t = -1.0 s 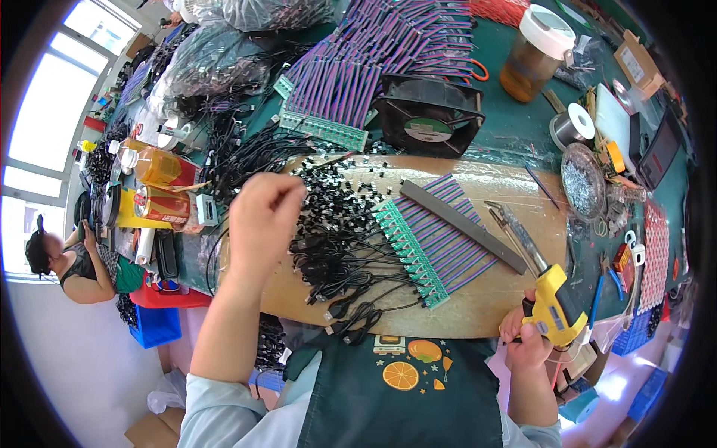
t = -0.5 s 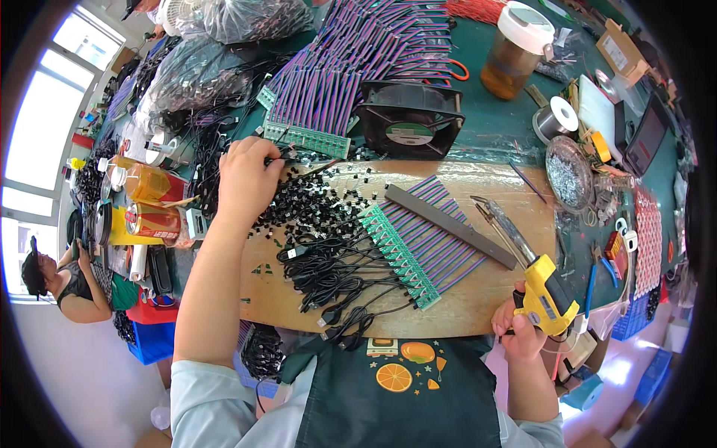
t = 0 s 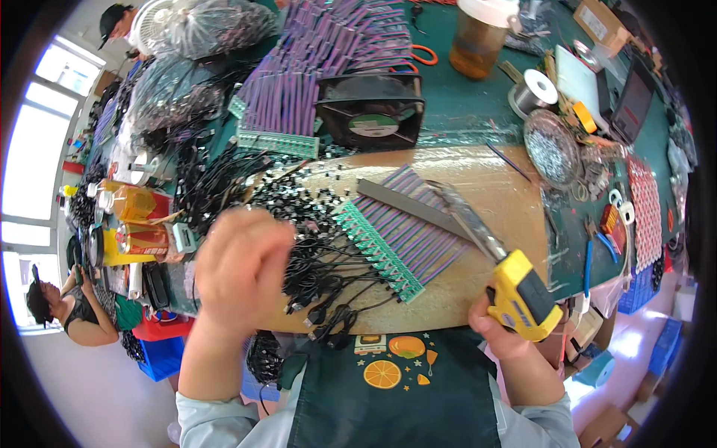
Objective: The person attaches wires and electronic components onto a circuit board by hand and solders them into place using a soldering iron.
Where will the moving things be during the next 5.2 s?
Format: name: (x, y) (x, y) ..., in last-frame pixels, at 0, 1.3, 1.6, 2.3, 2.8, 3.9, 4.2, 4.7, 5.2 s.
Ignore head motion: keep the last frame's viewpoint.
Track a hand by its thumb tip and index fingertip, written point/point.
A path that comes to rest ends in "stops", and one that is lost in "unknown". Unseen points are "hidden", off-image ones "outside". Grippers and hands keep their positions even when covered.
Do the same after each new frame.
yellow soldering gun: (513, 280) (431, 302) (425, 306) (494, 336) (487, 349) stops
left hand: (278, 237)/(283, 237) (404, 332)/(408, 326) (404, 336)/(409, 330) (380, 308)/(398, 291) (378, 313)/(395, 291) (377, 307)/(396, 290) stops
right hand: (469, 322)/(483, 286) (422, 353)/(428, 297) (421, 356)/(428, 301) (473, 370)/(476, 362) (470, 377)/(470, 355) (469, 375)/(472, 356) (473, 378)/(473, 362) stops

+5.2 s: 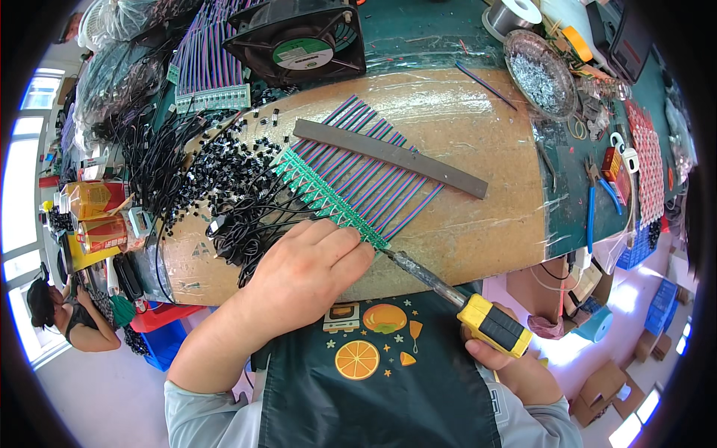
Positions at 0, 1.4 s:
yellow soldering gun: (477, 314) (575, 135)
left hand: (340, 272)/(365, 253) (286, 163)/(270, 161)
right hand: (463, 346)/(465, 327) (571, 175)/(579, 165)

